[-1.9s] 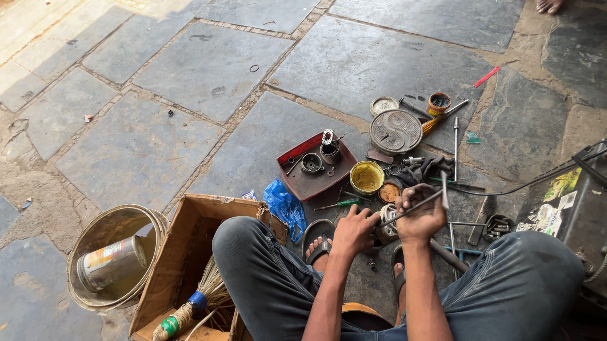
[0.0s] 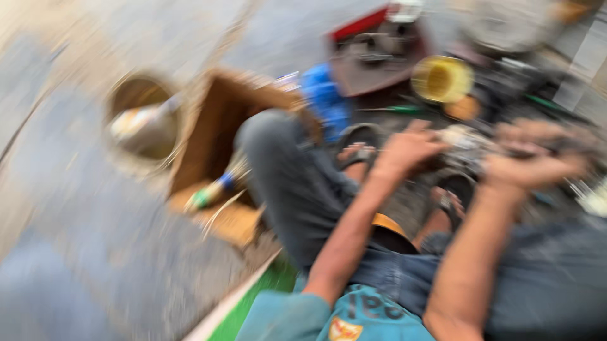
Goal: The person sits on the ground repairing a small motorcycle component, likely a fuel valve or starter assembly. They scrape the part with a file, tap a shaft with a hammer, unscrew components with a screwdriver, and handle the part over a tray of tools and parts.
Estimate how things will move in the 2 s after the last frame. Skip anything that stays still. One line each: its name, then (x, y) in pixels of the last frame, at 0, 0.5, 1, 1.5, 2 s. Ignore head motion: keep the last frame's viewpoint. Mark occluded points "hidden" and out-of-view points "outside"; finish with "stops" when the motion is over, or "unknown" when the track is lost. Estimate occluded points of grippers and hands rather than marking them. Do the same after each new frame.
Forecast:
T-handle socket wrench: (531, 154) (522, 157) (514, 159) (505, 161) (507, 173)
metal starter motor assembly: (463, 147) (452, 146) (440, 146) (440, 146) (451, 146)

